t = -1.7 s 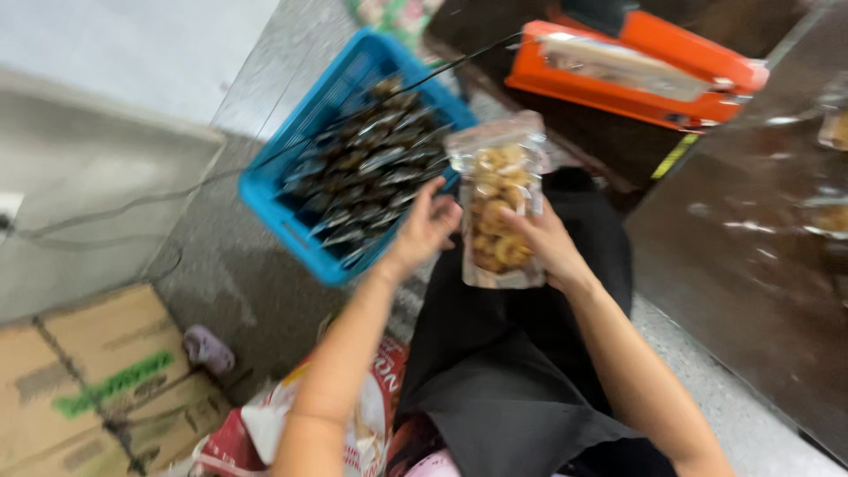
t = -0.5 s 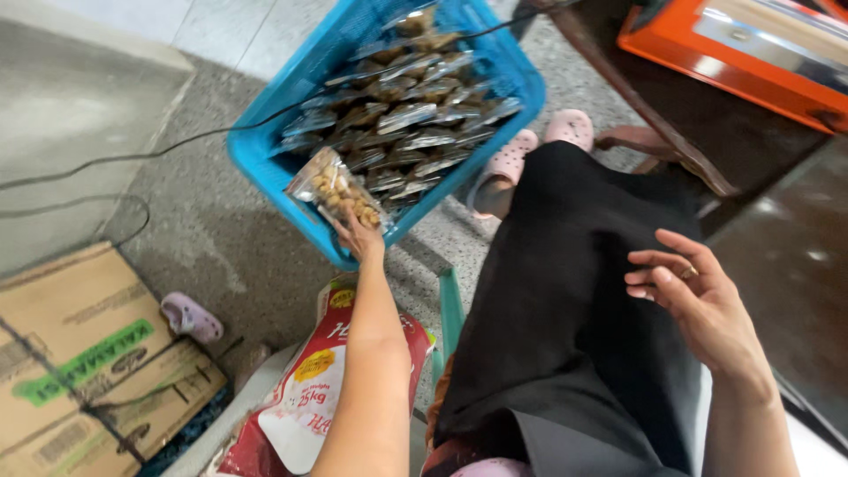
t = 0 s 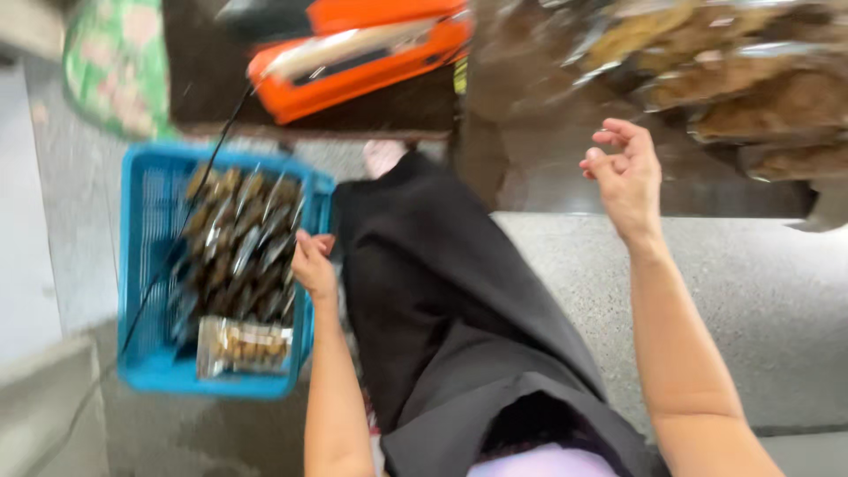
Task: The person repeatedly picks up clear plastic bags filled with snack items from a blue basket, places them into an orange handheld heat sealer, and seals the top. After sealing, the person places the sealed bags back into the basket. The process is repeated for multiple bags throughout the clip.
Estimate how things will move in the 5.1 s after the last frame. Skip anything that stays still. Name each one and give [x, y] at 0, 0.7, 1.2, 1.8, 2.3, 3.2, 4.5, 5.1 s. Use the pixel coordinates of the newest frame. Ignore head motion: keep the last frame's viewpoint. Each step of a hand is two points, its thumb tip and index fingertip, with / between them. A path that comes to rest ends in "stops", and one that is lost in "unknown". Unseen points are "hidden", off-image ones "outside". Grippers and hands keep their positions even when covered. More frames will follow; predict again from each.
clear snack pouch: hidden [719, 35] [574, 178] [385, 159] [380, 152] [377, 151] [373, 151] [364, 178]
orange heat sealer with black-handled lever: [358, 56] [358, 56] [358, 56] [382, 74] [385, 74] [384, 73] [385, 70] [377, 46]
left hand: [302, 233]/[323, 235] [691, 13]/outside [532, 78]/[528, 72] outside/[281, 15] [298, 13]/[290, 39] [292, 21]/[298, 32] [296, 24]/[302, 34] [276, 104]/[215, 67]
right hand: [593, 152]/[608, 124] [645, 208]/[651, 185] [566, 200]/[547, 156] [400, 147]/[388, 146] [396, 134]/[383, 136] [391, 134]/[385, 137] [388, 136]/[380, 137] [379, 173]/[373, 163]

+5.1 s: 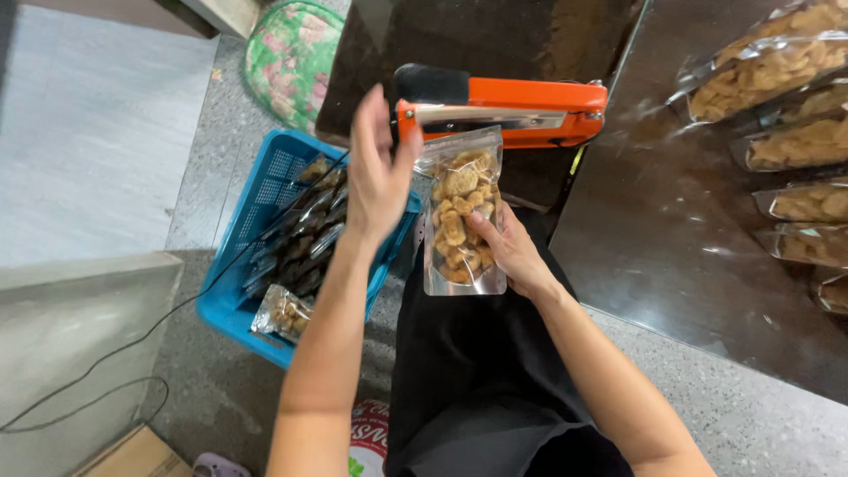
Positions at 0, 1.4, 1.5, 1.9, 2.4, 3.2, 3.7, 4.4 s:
clear snack pouch: [462, 215] [453, 310] [448, 302] [373, 249] [304, 256] [308, 281] stops
left hand: [419, 135]/[383, 90] [399, 222]/[422, 238] [342, 214]/[390, 226] [389, 272]/[352, 256] [324, 258]/[287, 264] [381, 224]/[355, 214] outside [836, 447]/outside
right hand: [474, 213]/[469, 199] [462, 309]/[450, 299] [457, 299]/[450, 292] [388, 238]/[374, 251] [453, 231]/[445, 223] [786, 318]/[786, 298] outside outside

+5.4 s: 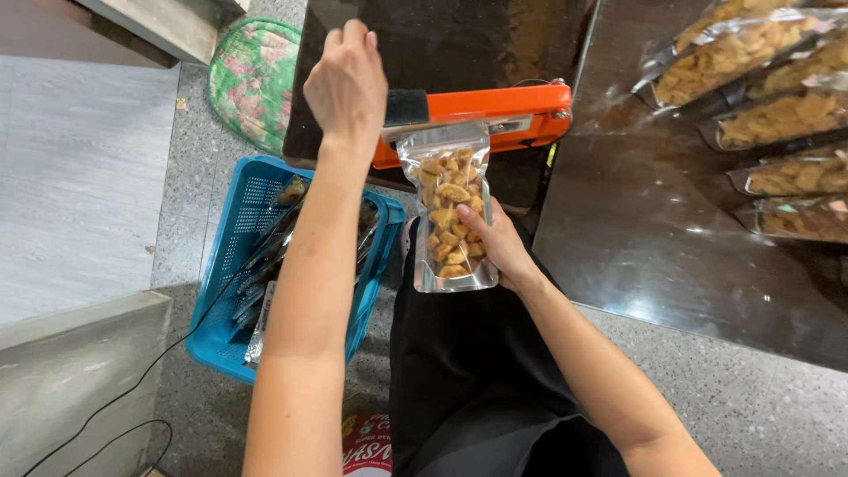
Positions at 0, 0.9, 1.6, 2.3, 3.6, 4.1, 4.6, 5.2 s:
clear snack pouch: [450, 209] [441, 199] [433, 195] [431, 196] [400, 272] [361, 275] [292, 265] [301, 249]
orange heat sealer with black-handled lever: [466, 119] [471, 126] [473, 123] [471, 123] [466, 100] stops
left hand: [370, 31]/[362, 39] [394, 64]/[386, 90] [393, 64]/[393, 79] [391, 65]/[392, 81] [390, 204]/[379, 196] [295, 272]/[313, 262] [327, 263]/[296, 278] [335, 258]/[311, 271]
right hand: [462, 206]/[459, 195] [452, 190]/[451, 184] [453, 189]/[451, 183] [452, 189]/[448, 182] [427, 270]/[429, 249] [394, 265]/[401, 250] [383, 257]/[383, 243] [461, 242]/[457, 226]

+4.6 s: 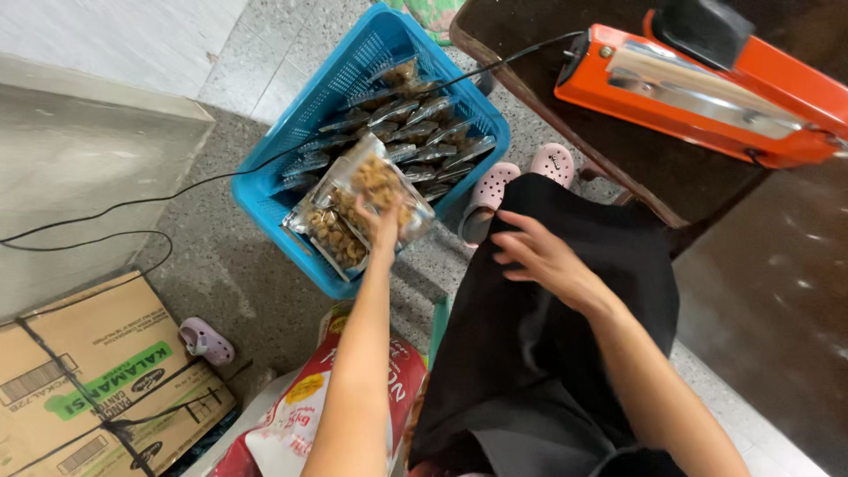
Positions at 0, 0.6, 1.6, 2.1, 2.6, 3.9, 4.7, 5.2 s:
clear snack pouch: [378, 189] [372, 174] hidden hidden hidden [430, 230] stops
clear snack pouch: hidden hidden outside outside [841, 453] [720, 258] outside outside
orange heat sealer with black-handled lever: [709, 86] [709, 86] [709, 86] [709, 86] [709, 86] [767, 113] [774, 146] [774, 146]
left hand: [402, 196]/[358, 195] [399, 187]/[367, 188] outside outside outside outside outside outside
right hand: [510, 241]/[503, 218] [611, 267]/[603, 240] outside outside outside/[809, 405] [747, 292]/[718, 242] outside outside

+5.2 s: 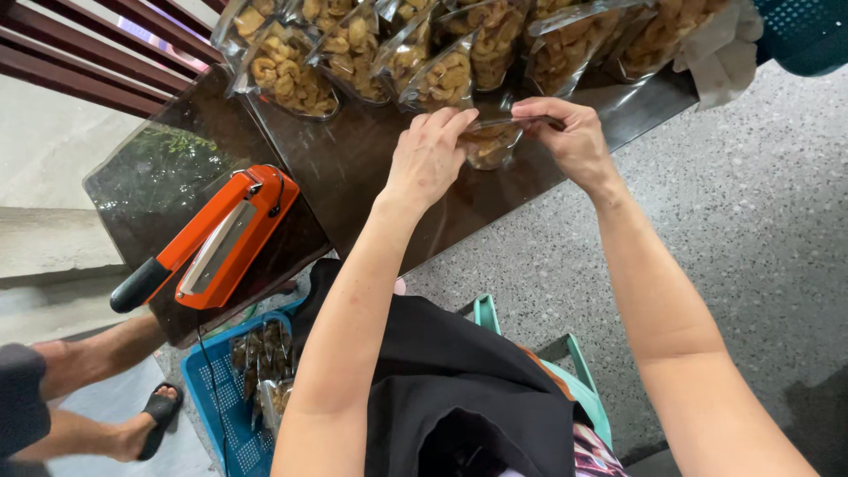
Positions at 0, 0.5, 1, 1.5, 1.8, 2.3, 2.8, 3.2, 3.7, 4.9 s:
clear snack pouch: [490, 140] [502, 178] [535, 212] [539, 232] [440, 255] [281, 322] [267, 306] stops
orange heat sealer with black-handled lever: [225, 236] [225, 236] [225, 236] [225, 236] [225, 236] [225, 236] [240, 245] [246, 244] [257, 237] [263, 237]
left hand: [462, 148]/[470, 116] [475, 145]/[487, 134] [489, 149]/[490, 129] [508, 164]/[511, 156] [366, 194]/[354, 209] [112, 277]/[113, 286] [154, 260]/[172, 271] [163, 263]/[180, 272] [177, 261]/[193, 264] [188, 260]/[205, 263]
right hand: [531, 124]/[518, 110] [511, 200]/[517, 153] [550, 223]/[549, 199] [552, 240]/[542, 214] [448, 247]/[445, 230] [266, 310]/[277, 305] [244, 292]/[259, 288] [244, 291]/[257, 288] [244, 292]/[260, 285] [245, 297]/[254, 292]

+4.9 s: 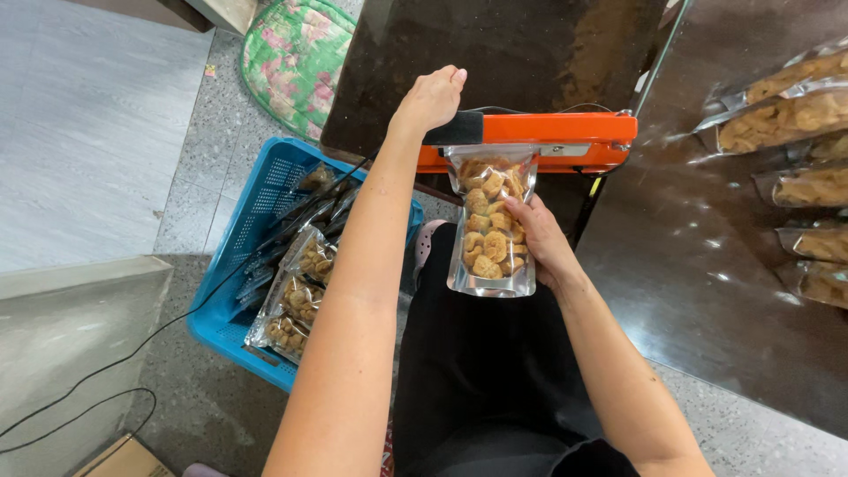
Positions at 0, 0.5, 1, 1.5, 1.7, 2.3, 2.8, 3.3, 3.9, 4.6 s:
clear snack pouch: [492, 220] [493, 217] [480, 224] [377, 257] [343, 232] [343, 214] [349, 218] [349, 218] [349, 218] hidden
clear snack pouch: hidden hidden hidden hidden hidden hidden hidden outside [703, 382] [506, 208]
orange heat sealer with black-handled lever: [525, 138] [526, 136] [521, 117] [521, 117] [521, 117] [521, 117] [521, 117] [521, 117] [521, 117] [546, 125]
left hand: [460, 70]/[454, 84] [460, 69]/[456, 83] [422, 120]/[392, 79] [370, 266]/[361, 260] [351, 234]/[326, 233] [373, 229]/[341, 229] [378, 240]/[344, 233] [533, 207]/[524, 186] [701, 324]/[726, 313] [513, 18]/[494, 18]
right hand: [511, 198]/[499, 191] [510, 197]/[499, 190] [494, 218]/[491, 202] [420, 240]/[427, 224] [454, 233]/[454, 219] [499, 221]/[496, 208] [655, 237]/[656, 221] outside [813, 405]/outside [529, 202]/[520, 190]

